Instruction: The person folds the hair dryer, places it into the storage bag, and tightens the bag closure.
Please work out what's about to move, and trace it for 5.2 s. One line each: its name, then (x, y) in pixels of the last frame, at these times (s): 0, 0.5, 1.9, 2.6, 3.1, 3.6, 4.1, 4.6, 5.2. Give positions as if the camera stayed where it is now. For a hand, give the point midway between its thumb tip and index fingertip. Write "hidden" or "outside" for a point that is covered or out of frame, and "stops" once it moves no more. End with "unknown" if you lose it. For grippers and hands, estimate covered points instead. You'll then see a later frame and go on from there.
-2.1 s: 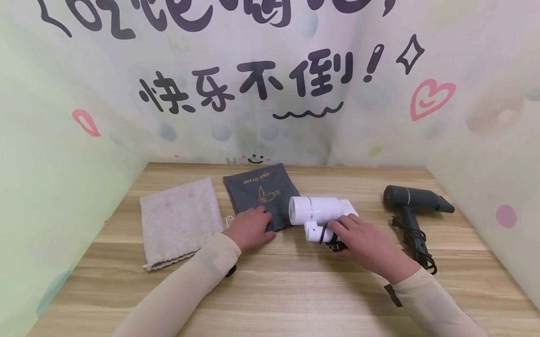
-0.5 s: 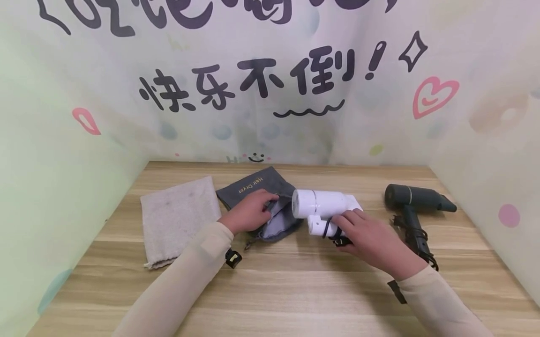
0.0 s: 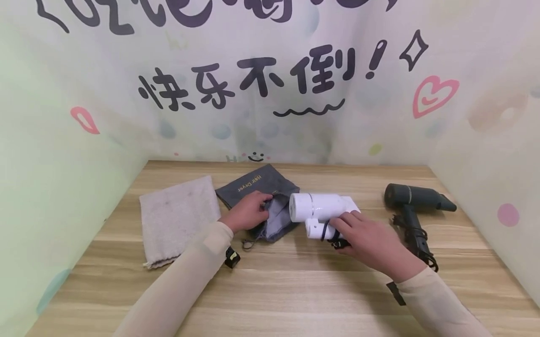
white folding hair dryer: (322, 213) (317, 214) (312, 216) (310, 211) (309, 210) (307, 211) (305, 214) stops
left hand: (269, 204) (273, 203) (284, 204) (286, 204) (288, 205) (288, 205) (287, 206) stops
right hand: (333, 238) (327, 240) (316, 241) (307, 235) (304, 232) (300, 232) (300, 238) (310, 242) (301, 236)

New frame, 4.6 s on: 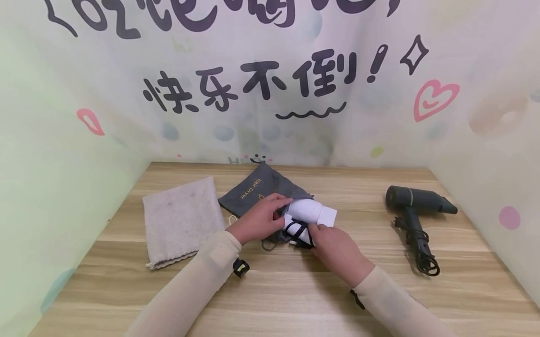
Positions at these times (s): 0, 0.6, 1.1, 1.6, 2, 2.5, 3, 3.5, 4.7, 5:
white folding hair dryer: (306, 217) (305, 215) (303, 215) (300, 221) (299, 221) (299, 222) (293, 222) stops
dark gray drawstring bag with gold print: (263, 198) (264, 198) (264, 197) (263, 197) (263, 197) (265, 196) (275, 190) (286, 191) stops
left hand: (287, 209) (288, 211) (290, 212) (283, 217) (285, 227) (288, 230) (286, 230) (278, 228) stops
right hand: (312, 243) (303, 237) (295, 234) (305, 213) (301, 212) (303, 213) (301, 216) (303, 221) (304, 220) (307, 220)

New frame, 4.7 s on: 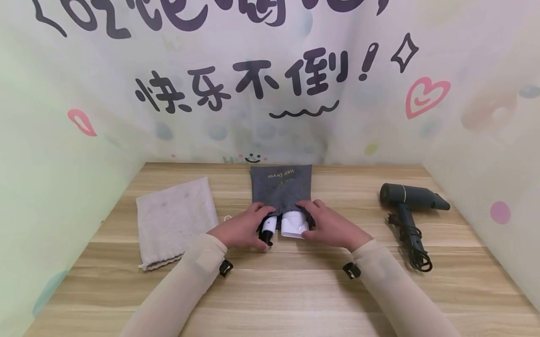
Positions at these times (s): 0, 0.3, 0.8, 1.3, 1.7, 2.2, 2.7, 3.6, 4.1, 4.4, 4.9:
left hand: (272, 228) (272, 227) (270, 226) (271, 225) (270, 224) (269, 218) (263, 208) (254, 214) (253, 216) (257, 224) (267, 219)

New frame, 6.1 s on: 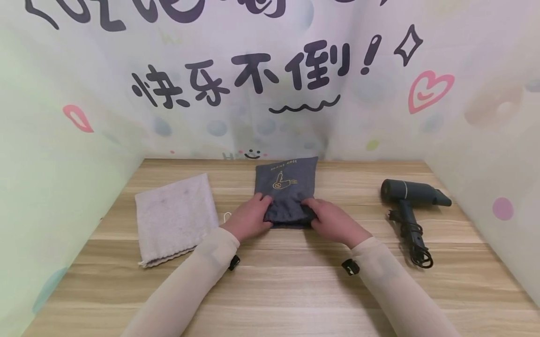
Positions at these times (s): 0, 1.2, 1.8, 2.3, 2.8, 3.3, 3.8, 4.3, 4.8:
left hand: (270, 212) (245, 224) (228, 222) (221, 225) (216, 226) (212, 223) (205, 224) (197, 222) (185, 219)
right hand: (308, 210) (327, 218) (339, 219) (347, 218) (355, 219) (361, 217) (369, 216) (378, 214) (387, 215)

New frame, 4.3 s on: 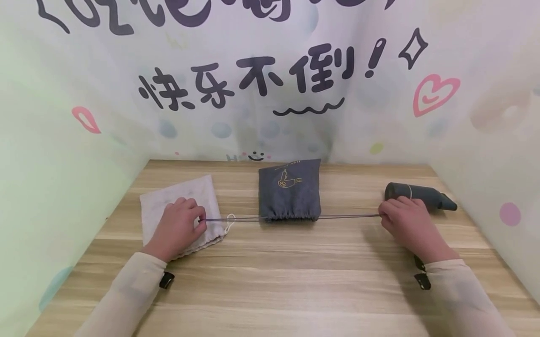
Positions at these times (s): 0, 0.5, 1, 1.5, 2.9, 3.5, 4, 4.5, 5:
dark gray drawstring bag with gold print: (289, 191) (289, 191) (288, 191) (288, 192) (290, 193) (289, 192) (289, 190) (286, 180) (286, 180)
left hand: (201, 223) (189, 219) (179, 217) (183, 217) (208, 212) (283, 204) (296, 202) (294, 191) unknown
right hand: (382, 217) (392, 218) (397, 221) (389, 219) (403, 221) stops

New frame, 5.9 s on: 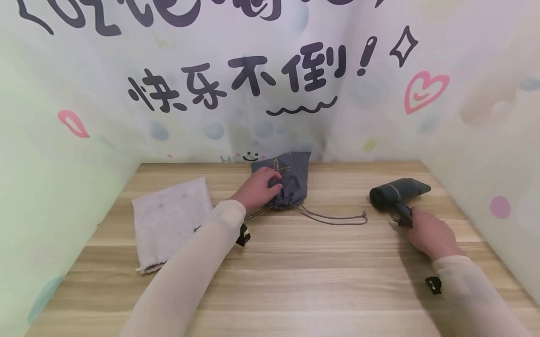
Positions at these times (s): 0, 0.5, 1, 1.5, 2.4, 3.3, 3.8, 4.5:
dark green hair dryer: (400, 202) (404, 205) (404, 205) (395, 199) (380, 194) (369, 202) (365, 201) (356, 200)
left hand: (280, 183) (205, 197) (177, 230) stops
right hand: (404, 224) (413, 228) (414, 227) (407, 223) (393, 217) (388, 215) (385, 215) (380, 211)

